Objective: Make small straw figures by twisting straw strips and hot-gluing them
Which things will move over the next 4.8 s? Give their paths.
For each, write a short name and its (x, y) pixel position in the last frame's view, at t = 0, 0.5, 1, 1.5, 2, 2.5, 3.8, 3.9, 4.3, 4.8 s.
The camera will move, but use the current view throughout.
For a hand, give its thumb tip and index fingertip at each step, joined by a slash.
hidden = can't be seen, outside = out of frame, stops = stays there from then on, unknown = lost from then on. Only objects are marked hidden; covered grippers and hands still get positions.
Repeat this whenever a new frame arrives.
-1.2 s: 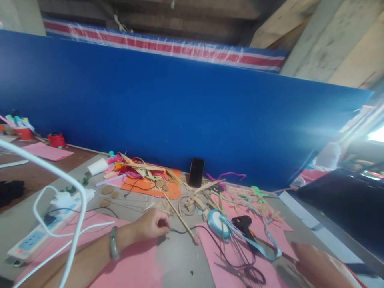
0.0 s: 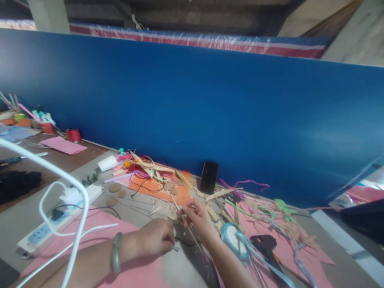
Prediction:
small twisted straw figure: hidden hidden (173, 218) (172, 215) (167, 206) (168, 206) (175, 212) (174, 210) (165, 197) (162, 194)
left hand: (170, 245)/(174, 251) (170, 235)/(171, 243) (166, 215)/(168, 218) (171, 217)/(170, 220) (166, 204)/(164, 209) (165, 203)/(164, 207) (174, 211)/(170, 212) (172, 206)/(168, 207) (166, 195)/(162, 197) (163, 191)/(160, 194)
right hand: (183, 203)/(187, 207) (190, 221)/(189, 223) (181, 212)/(180, 219) (174, 211)/(174, 219) (171, 221)/(168, 224) (172, 219)/(169, 222) (176, 212)/(177, 202) (179, 208)/(180, 202) (176, 213)/(179, 221) (170, 208)/(167, 210)

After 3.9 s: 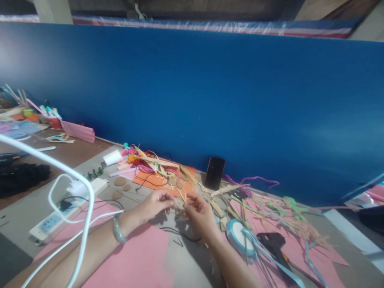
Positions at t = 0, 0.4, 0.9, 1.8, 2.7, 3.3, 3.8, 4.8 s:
small twisted straw figure: (179, 206) (170, 192) (167, 190) (179, 203) (180, 202) (180, 210) (181, 209) (178, 207)
left hand: (176, 202)/(172, 202) (171, 191)/(167, 193) (167, 187)/(165, 190) (179, 201)/(174, 204) (176, 201)/(172, 205) (177, 203)/(179, 213) (180, 208)/(177, 214) (178, 201)/(175, 204)
right hand: (183, 204)/(185, 198) (181, 208)/(184, 216) (175, 203)/(171, 206) (181, 199)/(180, 204) (184, 196)/(184, 200) (183, 205)/(184, 205) (185, 205)/(184, 205) (187, 223)/(183, 225)

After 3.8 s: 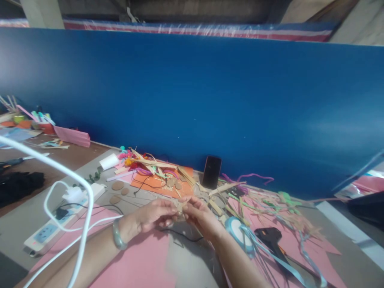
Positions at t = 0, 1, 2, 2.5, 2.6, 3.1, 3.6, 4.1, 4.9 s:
left hand: (179, 209)/(176, 215) (176, 202)/(174, 205) (178, 209)/(177, 211) (179, 204)/(175, 210) (178, 205)/(175, 211) (180, 206)/(174, 214) (179, 207)/(178, 213) (178, 210)/(179, 215) (180, 210)/(178, 216)
right hand: (183, 206)/(183, 206) (186, 224)/(183, 226) (181, 211)/(183, 208) (178, 207)/(177, 208) (177, 206)/(176, 208) (177, 206)/(179, 207) (178, 204)/(180, 210) (176, 206)/(179, 212) (177, 205)/(181, 208)

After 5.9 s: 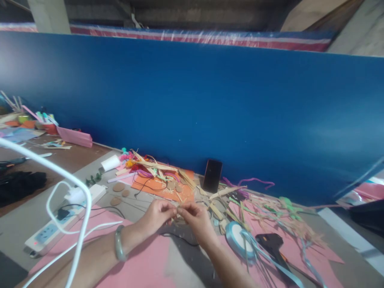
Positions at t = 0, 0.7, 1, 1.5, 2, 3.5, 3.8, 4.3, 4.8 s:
right hand: (178, 208)/(179, 212) (179, 207)/(181, 214) (179, 208)/(181, 214) (178, 207)/(182, 214) (176, 209)/(177, 210) (181, 206)/(183, 214) (181, 206)/(182, 213) (179, 207)/(181, 214) (184, 203)/(185, 212)

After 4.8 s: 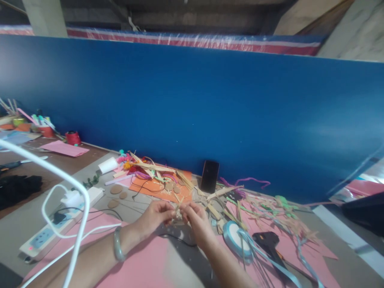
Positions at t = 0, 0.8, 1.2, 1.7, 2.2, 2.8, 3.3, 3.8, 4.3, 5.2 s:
small twisted straw figure: (178, 210) (178, 209) (177, 209) (179, 207) (179, 207) (179, 208) (177, 205) (175, 202) stops
left hand: (177, 212)/(173, 216) (177, 212)/(173, 216) (177, 210)/(173, 215) (176, 207)/(177, 218) (177, 212)/(174, 216) (177, 211)/(174, 217) (176, 209)/(172, 214) (173, 205)/(170, 208) stops
right hand: (182, 204)/(182, 213) (183, 200)/(184, 215) (179, 205)/(181, 211) (179, 204)/(180, 213) (178, 204)/(181, 213) (183, 202)/(185, 215) (212, 187)/(215, 197) unknown

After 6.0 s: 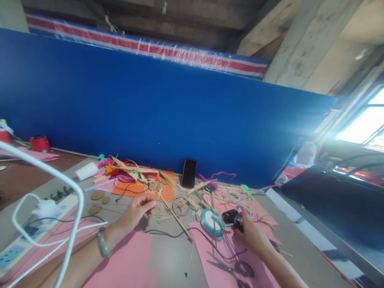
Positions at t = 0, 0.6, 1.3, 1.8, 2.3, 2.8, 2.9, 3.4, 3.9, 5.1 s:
small twisted straw figure: (158, 198) (159, 197) (158, 195) (154, 191) (154, 191) (155, 192) (156, 193) (160, 198) (162, 201) (163, 205)
black hot glue gun: (233, 218) (254, 240) (207, 194) (179, 223) (186, 202) (204, 195) (210, 193) (188, 205) (189, 206) (185, 210)
left hand: (157, 202)/(154, 206) (157, 202)/(156, 206) (157, 200)/(154, 204) (154, 195)/(153, 199) (153, 195)/(153, 199) (156, 197)/(153, 201) (156, 197)/(153, 202) (158, 203)/(157, 207) (160, 205)/(159, 210) (161, 207)/(160, 215)
right hand: (237, 225)/(236, 218) (271, 239)/(257, 226) (208, 209)/(204, 200) (191, 234)/(187, 228) (187, 209)/(189, 208) unknown

